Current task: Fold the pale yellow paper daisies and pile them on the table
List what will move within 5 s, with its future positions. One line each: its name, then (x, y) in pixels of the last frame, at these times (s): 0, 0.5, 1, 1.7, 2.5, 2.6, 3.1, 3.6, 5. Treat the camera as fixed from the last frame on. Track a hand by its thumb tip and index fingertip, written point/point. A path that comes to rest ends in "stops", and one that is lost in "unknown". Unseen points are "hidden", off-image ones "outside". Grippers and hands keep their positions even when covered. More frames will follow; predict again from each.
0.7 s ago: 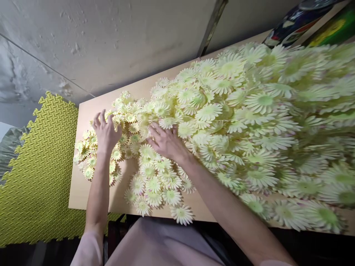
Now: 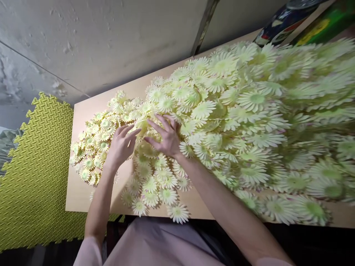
stack of pale yellow paper daisies: hidden hidden hidden hidden (125, 135) (135, 134) (145, 137) (144, 139) (144, 144)
bunch of loose paper daisies: (154, 183) (157, 169) hidden hidden hidden hidden hidden hidden hidden
left hand: (138, 140)/(143, 131) (165, 190)/(160, 165) unknown
right hand: (146, 136)/(148, 120) (150, 135)/(148, 123) (137, 131)/(128, 127) (154, 162)/(146, 127) (142, 148)/(140, 140) (143, 139)/(141, 136) (147, 140)/(145, 135) (145, 143)/(148, 137) (143, 147)/(144, 150)

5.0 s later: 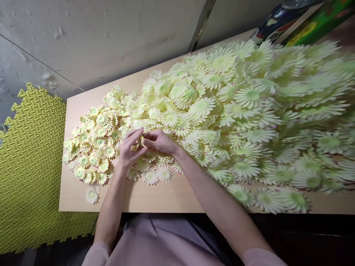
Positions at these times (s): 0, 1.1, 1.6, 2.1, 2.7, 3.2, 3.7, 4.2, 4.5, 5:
left hand: (148, 149)/(144, 129) (145, 145)/(141, 129) (142, 145)/(136, 129) (141, 143)/(143, 129) (138, 143)/(139, 131) (138, 146)/(138, 129) (137, 139)/(137, 128) (139, 139)/(139, 127) (138, 139)/(135, 128) (136, 137)/(139, 138)
right hand: (141, 143)/(142, 147) (141, 142)/(139, 136) (142, 139)/(140, 133) (142, 140)/(137, 138) (141, 136)/(136, 139) (143, 135)/(142, 131) (141, 134)/(142, 132) (142, 140)/(141, 136) stops

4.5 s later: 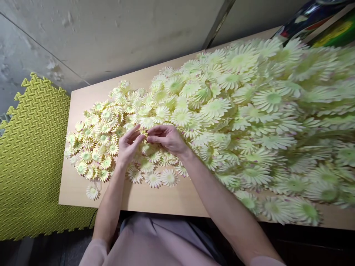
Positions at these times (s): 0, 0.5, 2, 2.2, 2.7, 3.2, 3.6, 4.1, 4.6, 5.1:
left hand: (144, 137)/(141, 126) (141, 135)/(145, 136) (143, 133)/(143, 135) (144, 133)/(143, 135) (142, 132)/(142, 136) (142, 133)/(142, 136) (144, 133)/(144, 137) stops

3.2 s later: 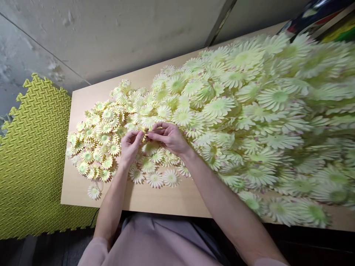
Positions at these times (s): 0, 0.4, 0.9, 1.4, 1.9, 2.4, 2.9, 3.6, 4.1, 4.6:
left hand: (143, 132)/(143, 136) (145, 133)/(146, 137) (144, 132)/(145, 137) (143, 132)/(144, 136) (146, 133)/(146, 135) (147, 135)/(147, 132) (146, 135)/(146, 132) (145, 134)/(146, 132) (150, 139)/(146, 130) (145, 137)/(146, 134)

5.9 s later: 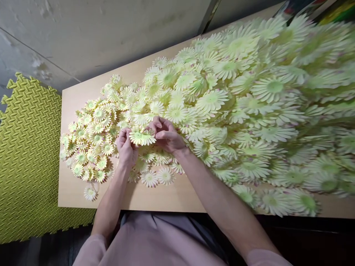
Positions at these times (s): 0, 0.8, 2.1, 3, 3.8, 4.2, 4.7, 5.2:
stack of pale yellow paper daisies: (142, 137) (136, 135) (129, 127) (141, 133) stops
left hand: (131, 131)/(130, 133) (131, 132)/(131, 131) (124, 130)/(120, 124) (139, 135)/(138, 129) stops
right hand: (154, 138)/(160, 130) (143, 141)/(144, 135) (155, 135)/(159, 131) (143, 138)/(143, 132) stops

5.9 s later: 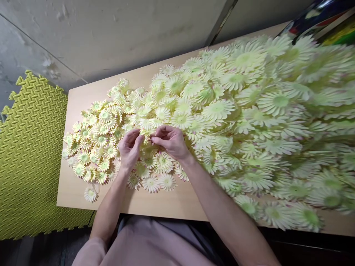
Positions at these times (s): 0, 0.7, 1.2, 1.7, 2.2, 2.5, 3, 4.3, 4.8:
stack of pale yellow paper daisies: (146, 137) (147, 136) (146, 137) (130, 133) (143, 137) (143, 137) (143, 137) (132, 134) (142, 140)
left hand: (144, 136)/(141, 131) (144, 137)/(146, 135) (144, 137)/(143, 140) (128, 132)/(130, 138) (139, 135)/(140, 140) (139, 135)/(139, 141) (139, 135)/(140, 142) (127, 132)/(129, 141) (138, 135)/(138, 142)
right hand: (150, 140)/(155, 137) (150, 139)/(155, 136) (149, 143)/(154, 138) (161, 139)/(166, 135) (146, 145)/(149, 139) (147, 144)/(148, 138) (147, 144)/(149, 138) (161, 131)/(166, 127) (145, 147)/(146, 139)

